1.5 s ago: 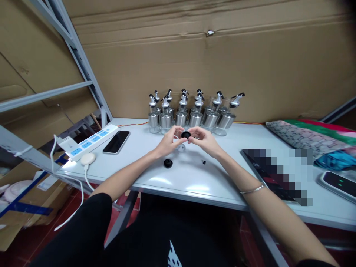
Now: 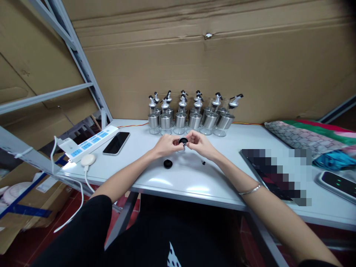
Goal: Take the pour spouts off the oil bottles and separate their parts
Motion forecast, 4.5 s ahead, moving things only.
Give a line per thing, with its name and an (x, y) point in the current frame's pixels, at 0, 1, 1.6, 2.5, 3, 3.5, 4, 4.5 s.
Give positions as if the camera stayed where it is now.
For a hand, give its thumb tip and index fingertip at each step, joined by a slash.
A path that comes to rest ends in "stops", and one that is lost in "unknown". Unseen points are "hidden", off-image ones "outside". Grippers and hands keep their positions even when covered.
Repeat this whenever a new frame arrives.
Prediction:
silver pour spout with black stopper: (183, 142) (180, 140) (178, 145) (173, 152) (174, 146) (185, 143) (185, 144) (186, 147)
black spout lever: hidden (194, 137) (194, 140) (190, 140) (190, 140) (188, 138) (190, 137) (187, 136)
left hand: (182, 145)/(176, 148) (179, 145)/(185, 138) (178, 146)/(180, 143) (182, 140)/(183, 142) (174, 151)/(175, 147) (186, 141)/(181, 139) (187, 140)/(182, 130) (189, 143)/(185, 137)
right hand: (184, 145)/(187, 140) (197, 139)/(192, 138) (201, 145)/(194, 145) (190, 137)/(192, 137) (190, 136)/(192, 135) (188, 140)/(191, 138) (190, 136)/(191, 134) (188, 136)/(187, 135)

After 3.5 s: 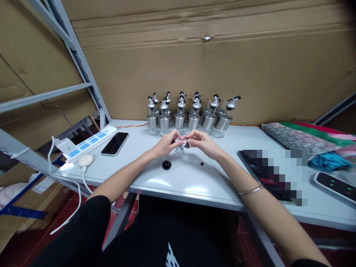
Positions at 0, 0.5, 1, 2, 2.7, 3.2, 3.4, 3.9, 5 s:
black spout lever: (186, 139) (188, 138) (185, 137) (183, 137) (185, 132) (183, 137) (183, 137) (180, 131) hidden
left hand: (185, 142)/(179, 140) (185, 141)/(180, 131) (187, 144)/(183, 138) (185, 142)/(184, 136) (184, 140)/(181, 129) (185, 142)/(183, 132) (185, 141)/(183, 133) (183, 135)/(174, 133) (187, 143)/(182, 141)
right hand: (186, 141)/(189, 139) (188, 137)/(189, 135) (186, 137)/(185, 136) (186, 139)/(186, 135) (189, 136)/(189, 133) (187, 139)/(186, 138) (187, 139)/(186, 137) (178, 145)/(180, 131) (181, 147)/(184, 133)

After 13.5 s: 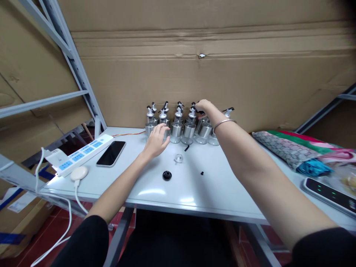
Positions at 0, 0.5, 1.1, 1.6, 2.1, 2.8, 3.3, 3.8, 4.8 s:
silver pour spout with black stopper: (200, 113) (209, 99) (228, 68) (214, 163) (217, 150) (197, 145) (196, 146) (219, 126) hidden
glass oil bottle with steel sleeve: (201, 126) (205, 114) (212, 87) (197, 167) (189, 166) (189, 167) (191, 168) (214, 147) (206, 132)
left hand: (169, 137)/(170, 130) (173, 140)/(171, 130) (173, 139)/(173, 129) (194, 182)/(196, 163) (195, 179)/(192, 164) (196, 179)/(192, 164) (196, 180)/(192, 164) (190, 159)/(190, 151) (187, 158)/(188, 153)

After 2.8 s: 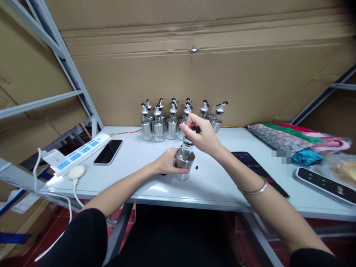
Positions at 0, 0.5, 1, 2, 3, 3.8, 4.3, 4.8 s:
silver pour spout with black stopper: (189, 139) (187, 141) (211, 120) hidden (201, 109) stops
silver pour spout body: (174, 154) (174, 154) (174, 154) (174, 154) (172, 151) (179, 148) stops
glass oil bottle with steel sleeve: (184, 162) (184, 162) (206, 141) (199, 127) stops
left hand: (189, 173)/(186, 158) (189, 174)/(186, 159) (184, 154)/(184, 146) (182, 153)/(182, 148) (171, 152)/(172, 153) (175, 149)/(177, 149) (176, 152)/(176, 153) (174, 150)/(176, 149)
right hand: (180, 126)/(190, 131) (179, 132)/(189, 136) (207, 109)/(214, 114) (196, 115)/(203, 99) (169, 157)/(171, 155) (179, 144)/(181, 144) (182, 150)/(187, 150) (191, 166)/(191, 165)

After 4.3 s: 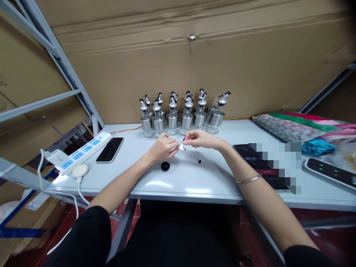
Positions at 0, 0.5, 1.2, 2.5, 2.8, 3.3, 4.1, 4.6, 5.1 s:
silver pour spout body: (181, 147) (181, 145) (180, 144) (180, 144) (185, 140) (184, 139) (187, 134) (185, 131) (184, 131)
round black stopper: (165, 166) (165, 166) (165, 166) (165, 166) (165, 166) (165, 168) (180, 140) (180, 138) (179, 136)
small black spout cap: (199, 161) (193, 158) (191, 146) hidden hidden hidden hidden hidden hidden
left hand: (176, 147)/(177, 149) (175, 145)/(177, 144) (174, 145)/(176, 143) (175, 145)/(175, 146) (179, 161)/(168, 162) (171, 173)/(168, 167) (181, 146)/(175, 141) (179, 142)/(175, 141) (178, 140)/(175, 137)
right hand: (183, 145)/(188, 144) (193, 161)/(192, 159) (194, 146)/(193, 147) (181, 135)/(179, 139) (184, 130)/(181, 136) (184, 129)/(182, 135) (188, 124)/(184, 130) (190, 121)/(186, 127) (187, 123)/(186, 127)

